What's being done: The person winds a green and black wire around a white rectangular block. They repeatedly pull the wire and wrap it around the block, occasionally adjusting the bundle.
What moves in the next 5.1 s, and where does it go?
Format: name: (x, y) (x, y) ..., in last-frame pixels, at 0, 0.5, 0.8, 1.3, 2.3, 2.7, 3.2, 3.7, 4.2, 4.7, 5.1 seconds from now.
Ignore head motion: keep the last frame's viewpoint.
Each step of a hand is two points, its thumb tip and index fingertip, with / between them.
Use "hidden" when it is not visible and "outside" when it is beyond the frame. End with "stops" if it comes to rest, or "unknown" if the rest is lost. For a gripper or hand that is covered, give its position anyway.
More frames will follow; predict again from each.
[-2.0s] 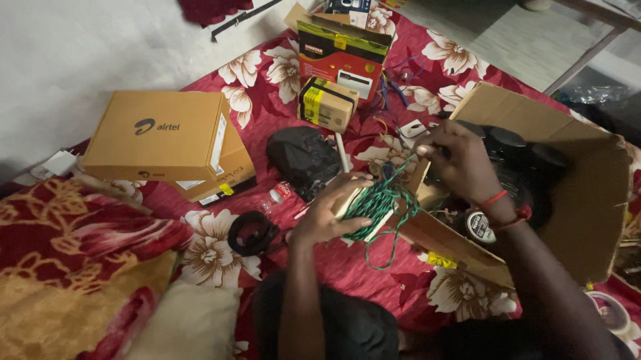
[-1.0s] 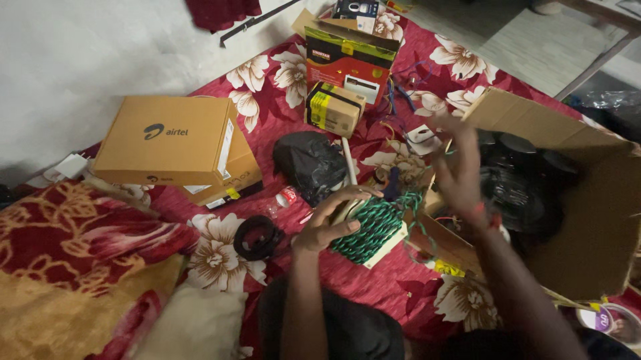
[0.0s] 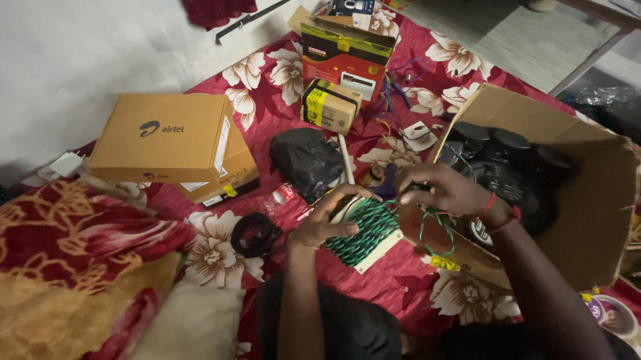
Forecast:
white rectangular block: (367, 236) (367, 220) (355, 209) (310, 193) (335, 234) (334, 269) (321, 243) (338, 242) (352, 234) (350, 231) (344, 214)
green and black twisted wire: (368, 225) (359, 207) (341, 198) (296, 187) (324, 210) (337, 244) (326, 209) (339, 211) (345, 210) (341, 208) (332, 202)
left hand: (356, 232)/(367, 196) (334, 213)/(337, 170) (317, 199)/(317, 163) (271, 197)/(277, 170) (300, 211)/(328, 182) (305, 241)/(337, 216) (298, 231)/(340, 187) (308, 204)/(334, 180) (319, 207)/(339, 179) (316, 205)/(333, 177) (312, 194)/(324, 169)
right hand: (405, 200)/(401, 197) (415, 187)/(387, 187) (402, 195)/(392, 184) (427, 187)/(427, 172) (408, 180)/(388, 172) (403, 202)/(380, 191) (382, 208)/(378, 183) (387, 217)/(380, 201) (421, 223)/(406, 207) (432, 170)/(406, 183) (432, 188)/(429, 173)

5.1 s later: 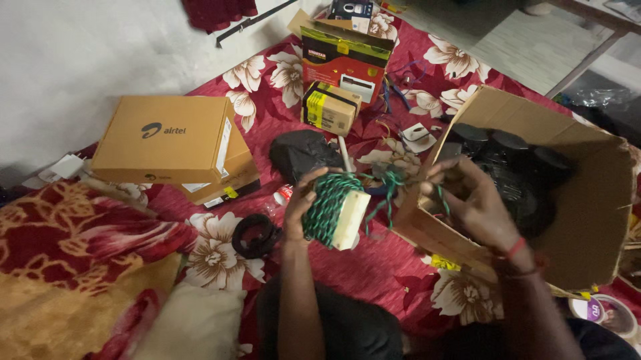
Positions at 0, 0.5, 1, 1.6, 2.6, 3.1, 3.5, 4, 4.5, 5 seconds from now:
white rectangular block: (344, 215) (342, 201) (344, 239) (341, 217) (359, 229) (369, 201) (378, 204) (387, 208) (382, 203) (384, 202)
green and black twisted wire: (332, 203) (332, 198) (341, 224) (332, 208) (350, 215) (366, 196) (375, 197) (383, 201) (379, 195) (379, 195)
left hand: (312, 195)/(324, 170) (314, 186)/(319, 164) (328, 215)/(346, 197) (315, 201)/(329, 183) (336, 205)/(348, 192) (362, 179)/(360, 168) (381, 182)/(365, 174) (384, 180)/(378, 179) (381, 179)/(368, 173) (372, 177)/(367, 175)
right hand: (431, 189)/(428, 175) (447, 204)/(428, 192) (472, 156)/(456, 138) (506, 33)/(515, 18) (380, 193)/(374, 187) (395, 169)/(397, 162) (392, 173)/(396, 164) (387, 178)/(393, 154) (392, 175)/(387, 160) (394, 172)/(390, 164)

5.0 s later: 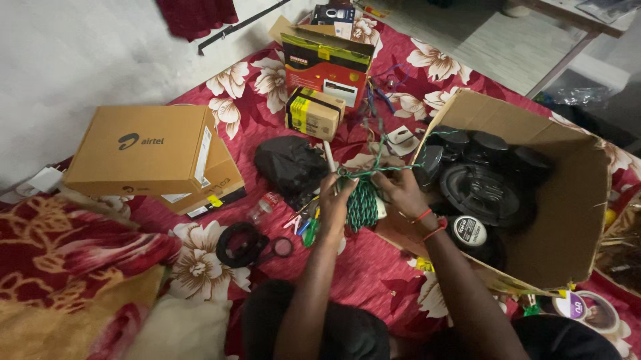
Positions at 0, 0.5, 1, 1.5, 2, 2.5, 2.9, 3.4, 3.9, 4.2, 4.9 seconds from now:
white rectangular block: (368, 205) (366, 205) (354, 201) (353, 198) (335, 192) (325, 188) (321, 189) (339, 200) (343, 201) (344, 207) (346, 208)
green and black twisted wire: (362, 198) (359, 199) (347, 196) (347, 194) (329, 190) (319, 186) (314, 189) (333, 197) (337, 198) (338, 204) (342, 204)
left hand: (354, 180)/(350, 178) (353, 179)/(350, 179) (339, 175)/(332, 176) (339, 176)/(330, 175) (314, 171)/(310, 171) (299, 169)/(298, 169) (295, 171)/(297, 175) (319, 175)/(322, 174) (328, 176)/(327, 176) (334, 182)/(328, 180) (343, 185)/(333, 179)
right hand: (375, 174)/(371, 166) (369, 169)/(366, 166) (356, 183)/(362, 174) (362, 181)/(365, 176) (425, 160)/(425, 158) (403, 198)/(406, 201) (552, 157)/(517, 131) (505, 61)/(499, 53) (373, 148)/(366, 126) (362, 183)/(340, 173) (395, 168)/(380, 140)

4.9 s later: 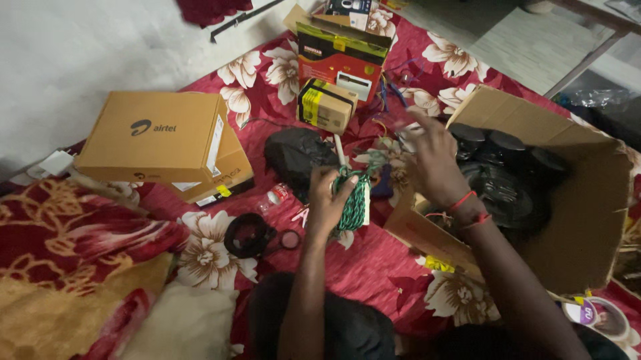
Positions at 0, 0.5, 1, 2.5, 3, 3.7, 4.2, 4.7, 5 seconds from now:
green and black twisted wire: (354, 200) (352, 199) (345, 196) (353, 200) (353, 200) (363, 205) (359, 203) (363, 201) (367, 199)
left hand: (355, 180)/(345, 174) (355, 180)/(343, 174) (345, 178)/(335, 173) (352, 179)/(343, 176) (349, 178)/(343, 175) (367, 183)/(362, 179) (360, 178)/(354, 165) stops
right hand: (409, 166)/(395, 137) (412, 162)/(401, 157) (457, 138)/(476, 103) (394, 174)/(386, 167) (393, 164)/(395, 133) (415, 150)/(413, 157) (403, 167)/(400, 162) (378, 183)/(373, 173) (368, 188)/(371, 173)

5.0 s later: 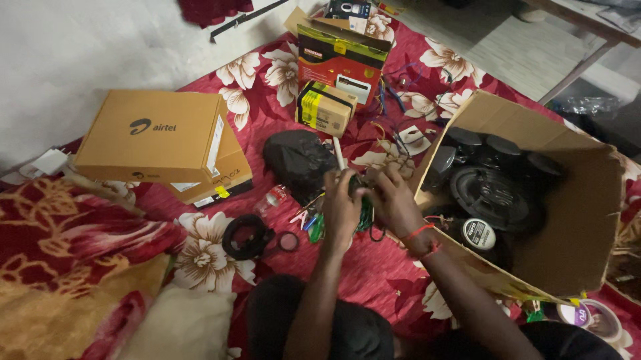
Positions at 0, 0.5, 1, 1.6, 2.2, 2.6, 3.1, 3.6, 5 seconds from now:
white rectangular block: (365, 212) hidden hidden hidden hidden hidden hidden hidden (302, 188)
green and black twisted wire: (365, 205) (375, 187) (379, 185) (381, 180) (365, 179) (363, 181) (355, 174) (362, 168) (318, 180)
left hand: (359, 190)/(355, 175) (368, 192)/(364, 174) (371, 194)/(368, 173) (375, 189)/(370, 180) (355, 181)/(350, 169) (347, 180)/(344, 168) (334, 176)/(331, 164) (333, 174)/(328, 163) (296, 175)/(290, 167)
right hand: (366, 194)/(369, 179) (385, 183)/(386, 176) (390, 179)/(389, 173) (393, 173)/(392, 161) (390, 186)/(392, 185) (401, 181)/(405, 168) (410, 180)/(418, 178) (439, 158)/(461, 157) (550, 136)/(557, 130)

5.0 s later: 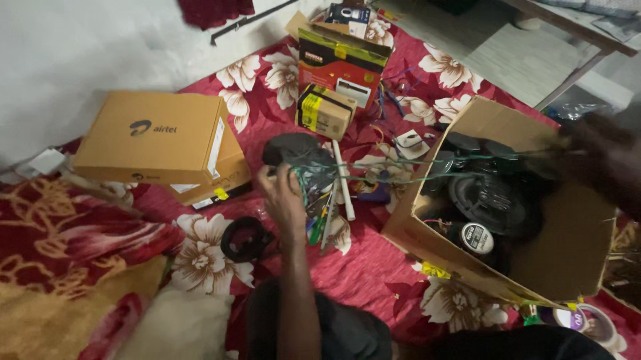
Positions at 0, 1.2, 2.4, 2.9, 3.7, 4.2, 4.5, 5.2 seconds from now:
white rectangular block: (302, 186) (355, 225) (356, 237) (355, 236) (352, 215) (328, 189) (336, 188) (380, 207)
green and black twisted wire: (319, 178) (348, 221) (350, 231) (350, 230) (341, 214) (322, 190) (330, 190) (375, 204)
left hand: (296, 173)/(290, 164) (359, 197)/(353, 190) (357, 211)/(364, 201) (353, 213)/(363, 202) (324, 182)/(334, 176) (294, 172)/(295, 166) (305, 172)/(300, 166) (367, 196)/(354, 159)
right hand: (549, 135)/(556, 129) (396, 97)/(384, 62) (384, 179)/(378, 161) (401, 182)/(389, 177) (363, 204)/(356, 195) (347, 250)/(338, 237) (353, 259)/(355, 250) (373, 216)/(396, 173)

